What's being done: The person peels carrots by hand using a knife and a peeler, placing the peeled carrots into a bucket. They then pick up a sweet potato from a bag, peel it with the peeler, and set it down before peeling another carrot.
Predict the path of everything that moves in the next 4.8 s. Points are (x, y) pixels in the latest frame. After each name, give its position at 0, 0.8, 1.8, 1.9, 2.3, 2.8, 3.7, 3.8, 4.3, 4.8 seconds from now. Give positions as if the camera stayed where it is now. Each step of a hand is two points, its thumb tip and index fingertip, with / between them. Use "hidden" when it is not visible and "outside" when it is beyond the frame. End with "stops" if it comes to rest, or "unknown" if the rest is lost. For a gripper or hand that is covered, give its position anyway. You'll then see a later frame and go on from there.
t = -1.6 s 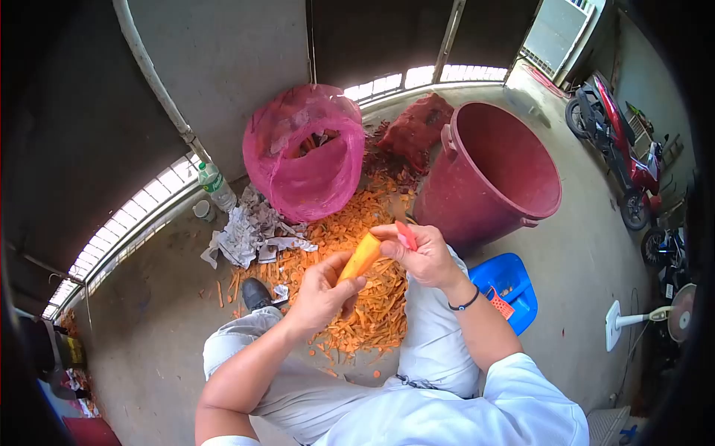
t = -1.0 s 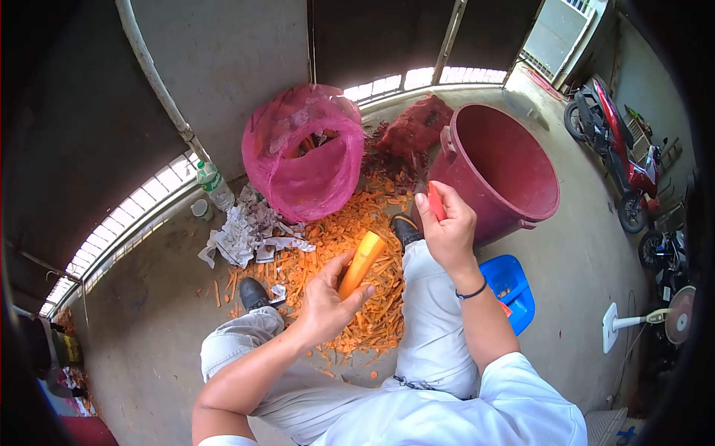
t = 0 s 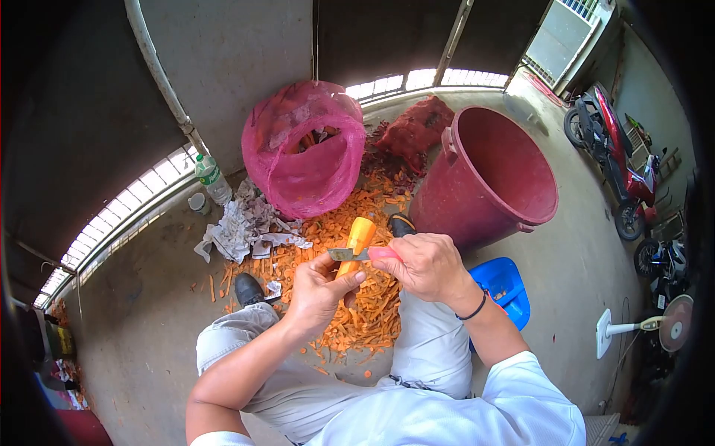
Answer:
long peeled carrot: (355, 246) (352, 247) (352, 245) (351, 245) (345, 241) (347, 241) (352, 245) (354, 251) (350, 247) (338, 236)
small knife with red handle: (365, 254) (403, 217) (364, 247) (366, 243) (410, 182) (357, 253) (365, 245) (375, 227) (400, 190) (349, 246)
left hand: (363, 275)/(362, 260) (360, 270)/(355, 245) (355, 268)/(353, 253) (356, 268)/(353, 252) (351, 266)/(343, 242) (353, 267)/(347, 251) (356, 271)/(350, 255) (357, 274)/(351, 257) (356, 272)/(344, 251) (340, 264)/(338, 243)
right hand: (377, 266)/(399, 258) (392, 238)/(408, 224) (374, 258)/(400, 254) (375, 254)/(399, 249) (410, 192)/(431, 205) (367, 264)/(391, 261) (371, 259)/(402, 258) (380, 239)/(411, 238) (396, 207)/(407, 218) (358, 256)/(378, 252)

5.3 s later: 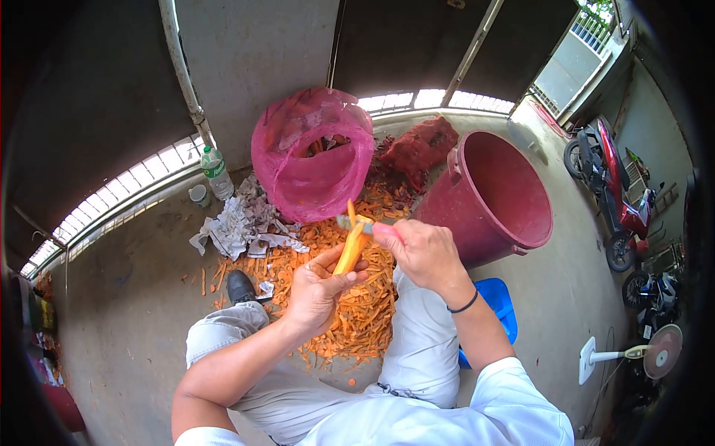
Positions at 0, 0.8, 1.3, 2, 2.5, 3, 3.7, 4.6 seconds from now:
long peeled carrot: (351, 248) (344, 236) (526, 202) hidden hidden hidden hidden hidden
small knife with red handle: (372, 229) (414, 203) (559, 222) (510, 299) stops
orange Y-shaped peeler: hidden hidden (483, 326) (483, 326) (501, 311) (503, 255) (481, 255) (380, 177)
split unpeeled carrot: hidden hidden hidden hidden hidden hidden (285, 143) (343, 232)
left hand: (357, 273)/(352, 245) (315, 228)/(347, 244) (342, 245)/(333, 273) (342, 244)/(338, 250) (323, 177)/(322, 177) (311, 152)/(297, 151) (263, 130)/(283, 122) (333, 206)/(356, 221)
right hand: (380, 237)/(401, 241) (393, 215)/(384, 205) (538, 205)/(536, 209) (500, 308)/(510, 300) (499, 313)/(501, 315) (501, 258)/(503, 256) (482, 260)/(485, 257) (366, 206)/(372, 180)

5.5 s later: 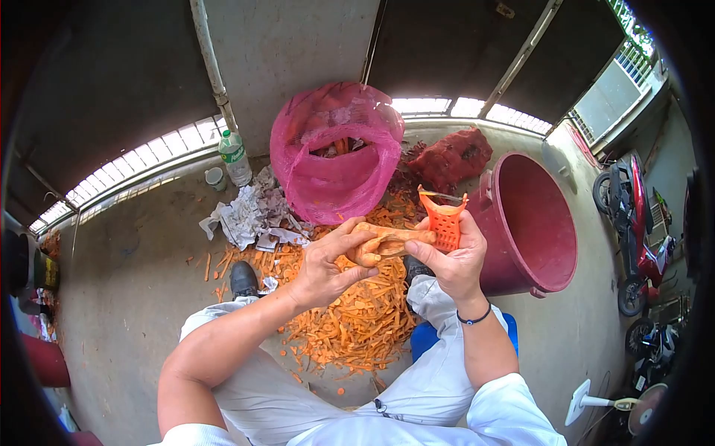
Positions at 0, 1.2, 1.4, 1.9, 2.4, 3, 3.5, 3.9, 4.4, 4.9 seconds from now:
orange Y-shaped peeler: (444, 221) (446, 204) (439, 201) (415, 208) (428, 198) (463, 195) (459, 190) (443, 191) (401, 249) (376, 262)
split unpeeled carrot: (382, 241) (337, 277) (332, 281) (340, 278) stops
short thick carrot: hidden hidden hidden hidden hidden hidden (340, 140) (340, 195) (333, 240) (343, 260)
left hand: (372, 274)/(372, 231) (334, 278)/(343, 262) (331, 272)/(324, 264) (337, 271)/(333, 274) (337, 213)/(336, 208) (324, 143)/(321, 139) (335, 148)/(329, 140) (335, 174)/(344, 181) (325, 221)/(343, 222) (344, 239)/(353, 240)
right hand: (412, 245)/(430, 216) (429, 223)/(433, 204) (421, 223)/(426, 202) (401, 229)/(404, 208) (410, 216)/(416, 197) (442, 209)/(451, 194) (447, 203)/(450, 190) (434, 204)/(434, 199) (408, 257)/(407, 244) (385, 262)/(386, 252)

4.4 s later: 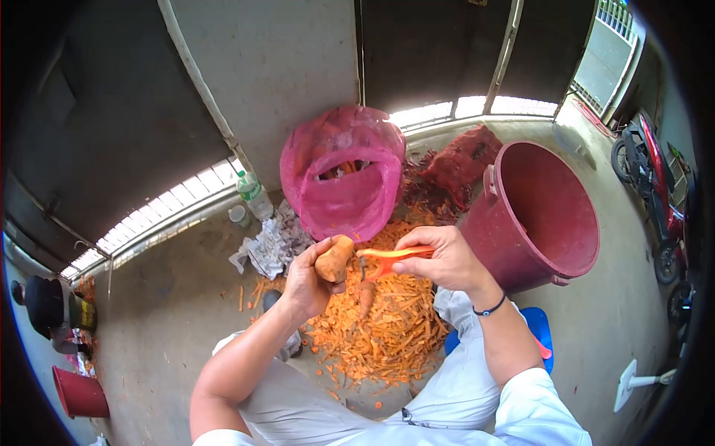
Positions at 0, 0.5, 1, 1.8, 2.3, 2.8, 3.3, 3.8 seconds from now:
orange Y-shaped peeler: (391, 258) (369, 272) (367, 274) (368, 277) (421, 230) (372, 279) (365, 282) (415, 236)
short thick carrot: (334, 258) (344, 275) (336, 272) (337, 274) (343, 287) (350, 286) (346, 286) (343, 288)
left hand: (324, 241)/(342, 240) (342, 256)/(352, 255) (328, 253)/(348, 258) (328, 256)/(351, 264) (335, 266)/(354, 274) (341, 269)/(358, 275) (333, 270)/(352, 274) (334, 271)/(354, 278)
right hand: (398, 264)/(395, 252) (378, 272)/(378, 262) (374, 281)/(375, 268) (374, 284)/(379, 270) (422, 231)/(429, 226) (378, 282)/(383, 269) (370, 287)/(374, 274) (415, 239)/(423, 232)

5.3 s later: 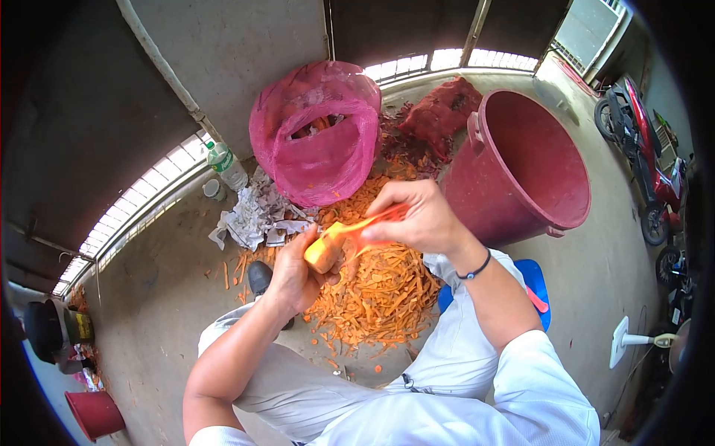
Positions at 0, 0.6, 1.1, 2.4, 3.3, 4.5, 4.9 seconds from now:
orange Y-shaped peeler: (364, 229) (353, 255) (396, 196) (383, 204) (349, 257) (380, 220) (351, 250)
short thick carrot: (326, 246) (333, 253) (325, 251) (325, 264) (333, 261) (329, 254) (333, 253)
right hand: (367, 236)/(371, 222) (360, 257)/(363, 241) (394, 196)/(402, 187) (388, 202)/(390, 193) (356, 254)/(356, 241) (384, 220)/(388, 206) (358, 249)/(360, 234)

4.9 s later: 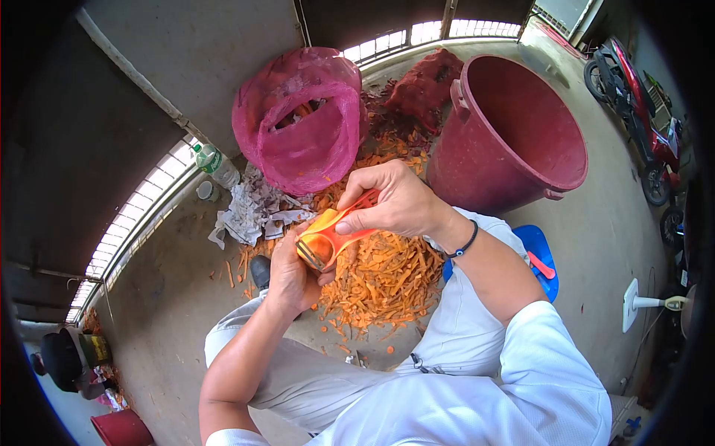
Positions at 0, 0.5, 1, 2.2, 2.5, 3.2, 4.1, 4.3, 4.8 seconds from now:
orange Y-shaped peeler: (334, 231) (387, 160) (332, 227) (370, 173) (337, 214) (392, 171) (352, 191) (336, 226) (356, 183)
short thick carrot: (320, 236) (311, 234) (314, 230) (306, 234) (317, 237) (324, 241) (291, 210) (296, 224) (316, 241)
left hand: (300, 223)/(320, 221) (292, 216)/(317, 217) (290, 221)/(314, 215) (284, 218)/(310, 220) (296, 254)/(328, 218) (332, 277)/(336, 224) (272, 214)/(295, 199) (281, 210)/(307, 214) (298, 224)/(321, 233)
right hand: (341, 229)/(342, 214) (389, 157)/(394, 149) (336, 225)/(336, 211) (373, 170)/(377, 158) (341, 211)/(346, 195) (394, 165)/(400, 156) (361, 181)/(363, 167) (345, 226)/(345, 209) (364, 178)/(363, 169)

